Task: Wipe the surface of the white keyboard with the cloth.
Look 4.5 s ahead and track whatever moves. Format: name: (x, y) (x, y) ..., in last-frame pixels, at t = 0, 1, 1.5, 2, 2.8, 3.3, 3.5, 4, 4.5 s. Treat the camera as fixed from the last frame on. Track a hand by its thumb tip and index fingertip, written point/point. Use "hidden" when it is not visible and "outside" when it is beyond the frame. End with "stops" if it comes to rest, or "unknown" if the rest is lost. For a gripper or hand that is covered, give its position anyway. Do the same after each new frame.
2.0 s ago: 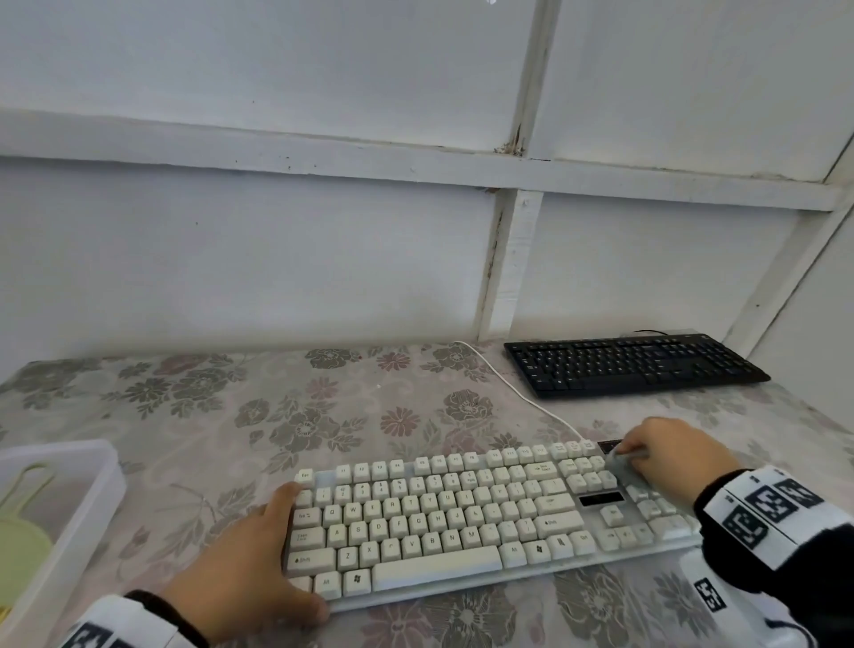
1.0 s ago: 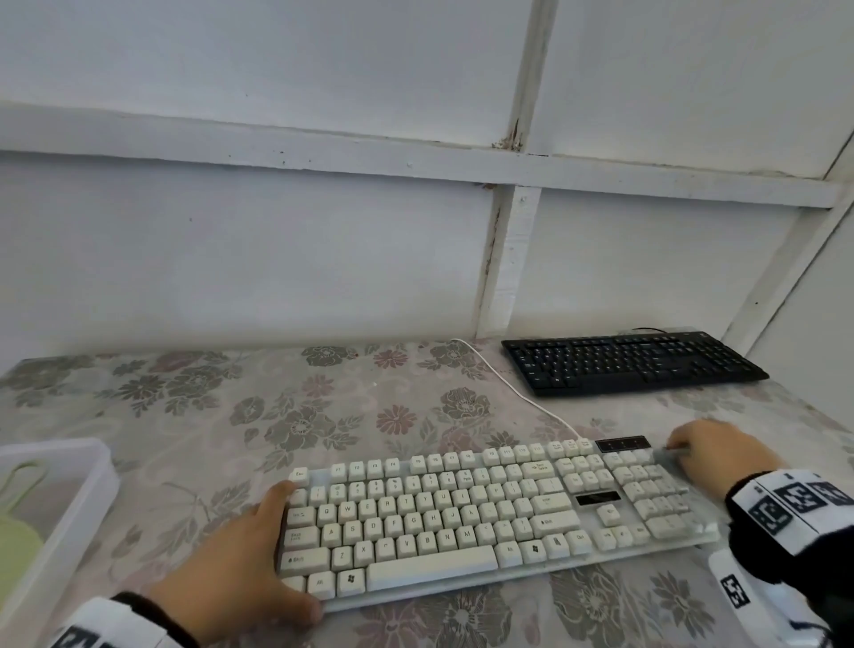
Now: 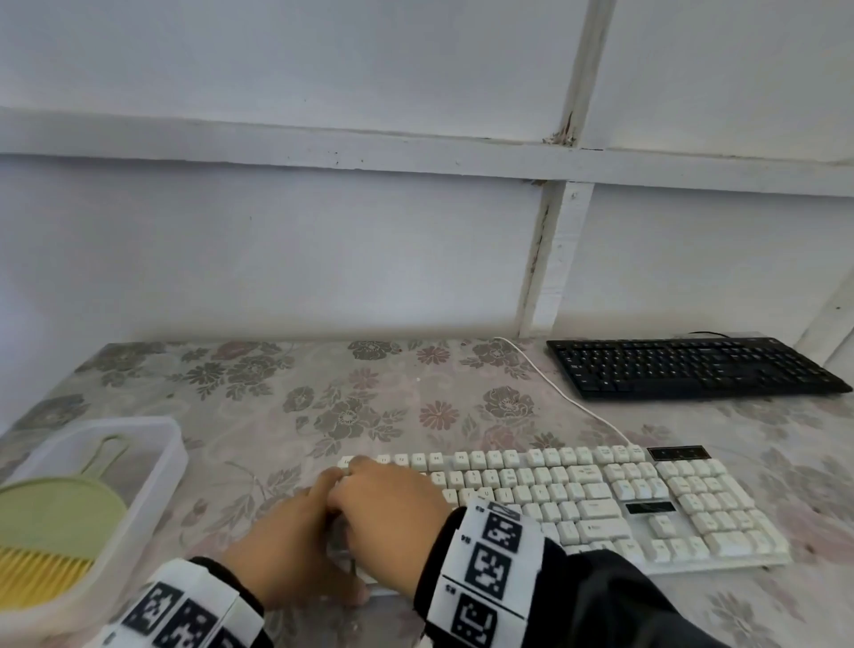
gray cloth: (573, 478) (401, 528) (470, 518) (516, 520) (638, 503) (641, 517) (651, 509) (645, 517) (736, 508)
right hand: (346, 523)/(337, 496) (405, 507)/(425, 519) (472, 497)/(464, 511) (517, 494)/(499, 493) (640, 484)/(618, 492) (642, 497)/(645, 513) (664, 499)/(654, 512) (651, 499)/(635, 507) (728, 499)/(717, 506)

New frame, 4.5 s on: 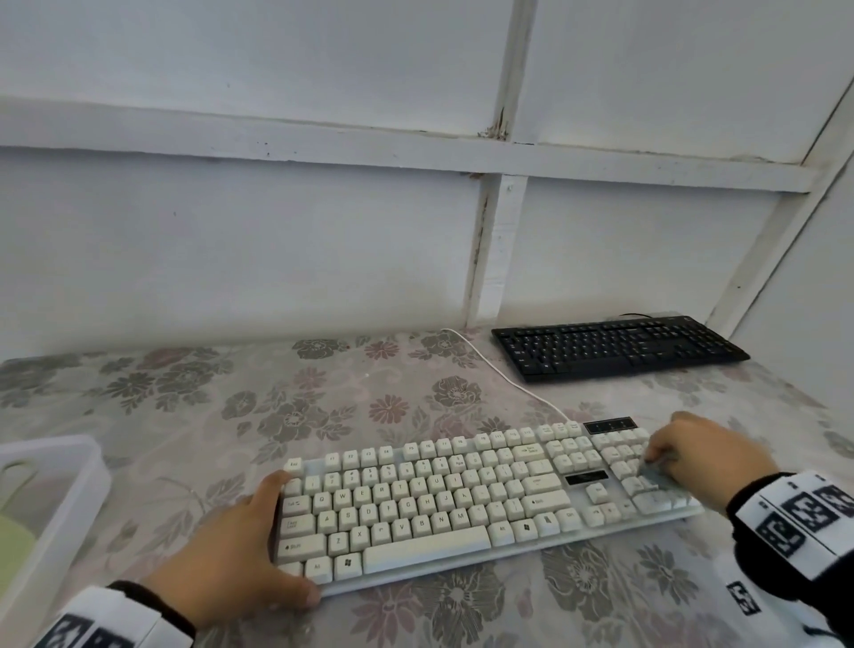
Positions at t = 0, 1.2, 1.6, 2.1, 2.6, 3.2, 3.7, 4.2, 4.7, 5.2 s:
gray cloth: (658, 469) (333, 568) (320, 572) (318, 565) (335, 554) (319, 557) (403, 543) (453, 527) (496, 522) (509, 520)
left hand: (332, 594)/(304, 464) (328, 591)/(299, 460) (341, 587)/(306, 462) (332, 576)/(307, 460) (327, 591)/(301, 462) stops
right hand: (651, 462)/(643, 469) (335, 540)/(312, 530) (329, 552)/(308, 542) (320, 542)/(315, 533) (337, 531)/(338, 528) (322, 535)/(327, 526) (405, 517)/(400, 520) (457, 501)/(442, 507) (496, 496)/(475, 500) (506, 494)/(485, 497)

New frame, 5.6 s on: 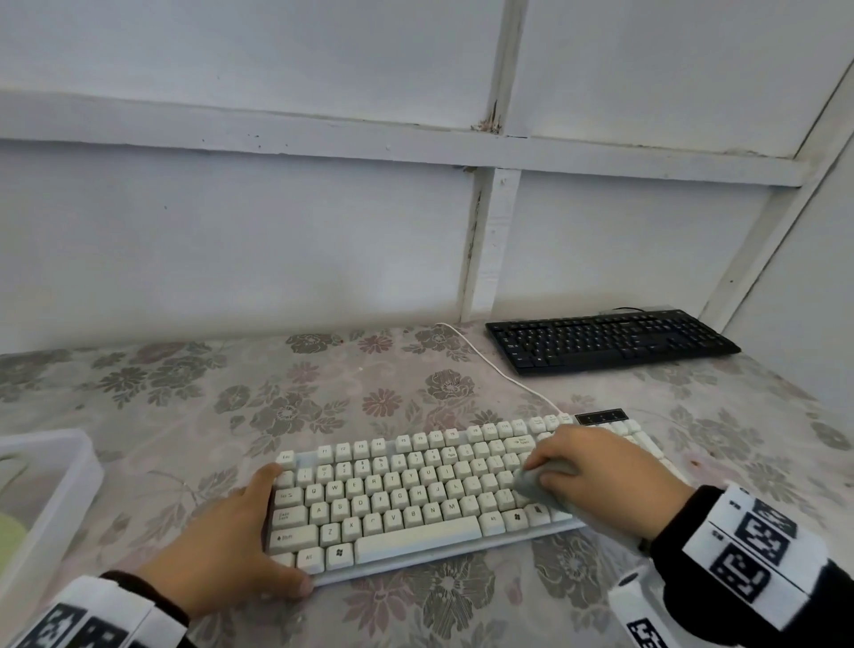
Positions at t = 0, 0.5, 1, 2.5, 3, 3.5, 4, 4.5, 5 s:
gray cloth: (540, 484) (573, 493) (572, 494) (620, 449) (662, 472) (673, 456) (326, 555) (343, 570) (454, 531)
right hand: (542, 468)/(528, 481) (570, 477)/(558, 490) (582, 480)/(557, 485) (598, 440)/(606, 452) (654, 454)/(647, 468) (655, 446)/(658, 457) (327, 526)/(305, 529) (347, 534)/(332, 540) (456, 508)/(440, 513)

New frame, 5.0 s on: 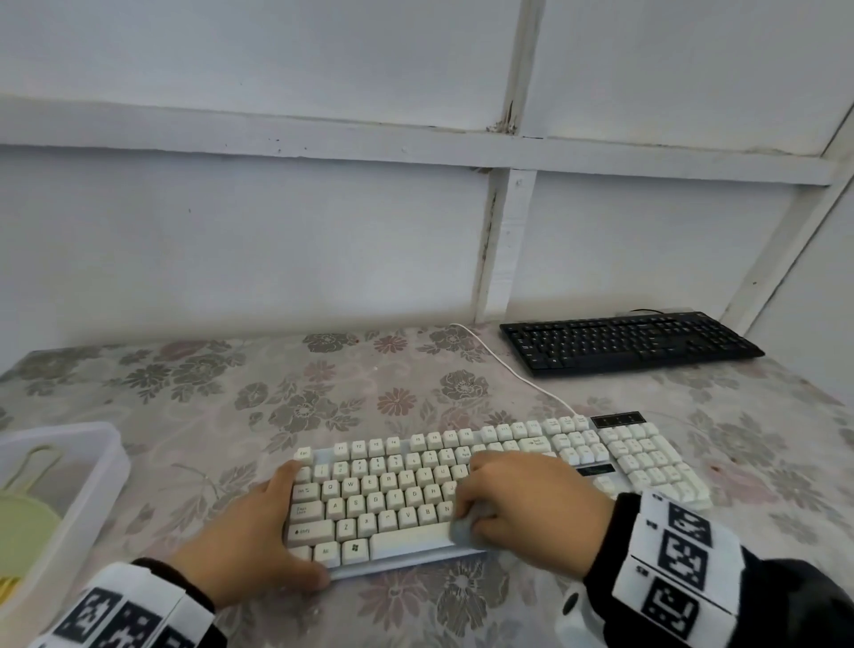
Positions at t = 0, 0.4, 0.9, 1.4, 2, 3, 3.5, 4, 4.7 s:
gray cloth: (468, 529) (522, 532) (530, 527) (621, 501) (655, 504) (673, 490) (710, 484) (549, 511) (664, 527)
right hand: (470, 506)/(454, 511) (519, 523)/(507, 515) (520, 524)/(510, 518) (617, 500)/(610, 505) (649, 512)/(637, 513) (669, 499)/(648, 484) (704, 486)/(689, 479) (534, 516)/(520, 511) (620, 496)/(592, 473)

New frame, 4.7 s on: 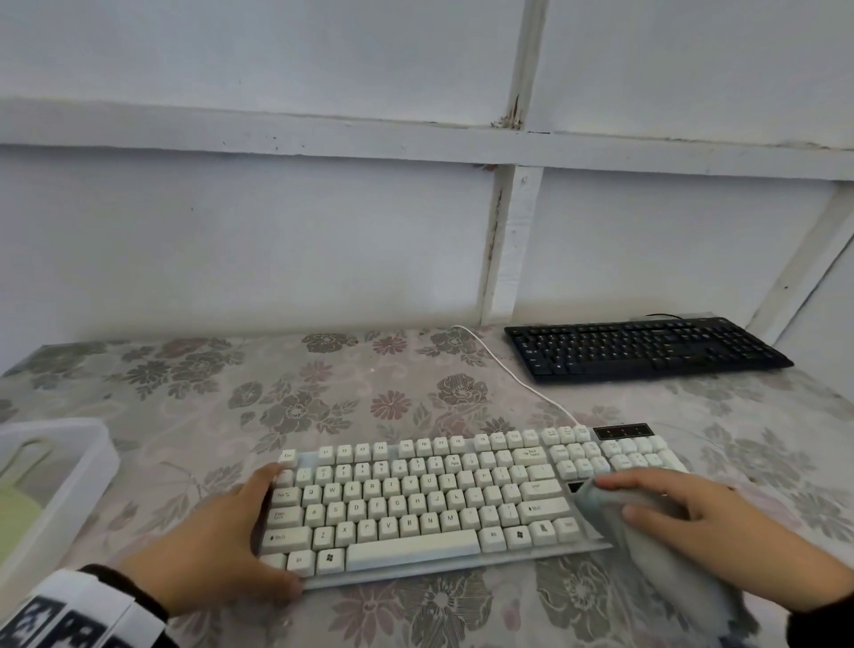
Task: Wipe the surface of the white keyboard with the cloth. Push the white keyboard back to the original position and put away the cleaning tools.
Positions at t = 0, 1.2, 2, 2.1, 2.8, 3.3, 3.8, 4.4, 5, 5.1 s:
white keyboard: (486, 501) (500, 490) (500, 490) (500, 490) (500, 490) (500, 490) (488, 501) (490, 496) (461, 490) (443, 485)
gray cloth: (660, 554) (44, 479) (38, 550) (48, 549) (36, 535) (34, 522) (32, 509) stops
green hand brush with yellow bristles: (25, 522) (25, 522) (4, 548) outside outside outside stops
left hand: (314, 586)/(298, 456) outside outside outside outside outside/(43, 409) (299, 580)/(283, 451) (329, 558)/(282, 451) (299, 552)/(254, 449) (281, 547)/(237, 449)
right hand: (617, 516)/(585, 490) (1, 458)/(24, 401) (31, 491)/(18, 502) (28, 498)/(30, 505) outside/(49, 505) (232, 499)/(327, 422) (632, 554)/(656, 463) (640, 567)/(661, 447) unknown

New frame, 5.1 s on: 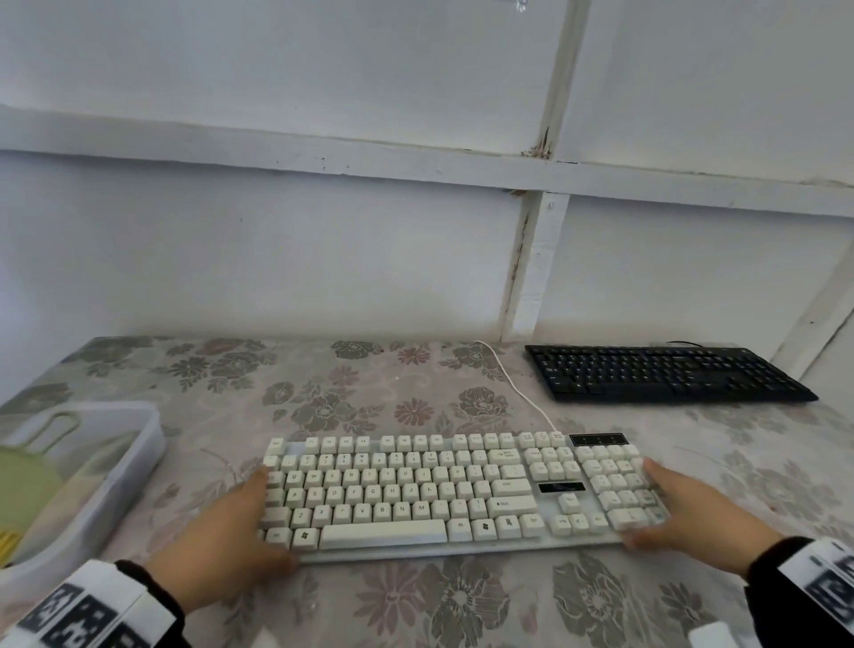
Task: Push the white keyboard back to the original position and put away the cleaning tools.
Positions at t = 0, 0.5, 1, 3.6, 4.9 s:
white keyboard: (462, 492) (390, 447) (386, 402) (383, 366) (383, 366)
translucent plastic tub: (67, 494) (67, 494) (67, 494) (53, 478) (171, 363)
left hand: (310, 535)/(273, 440) (244, 499)/(229, 441) (262, 440)/(239, 400) outside (128, 388)/(129, 375)

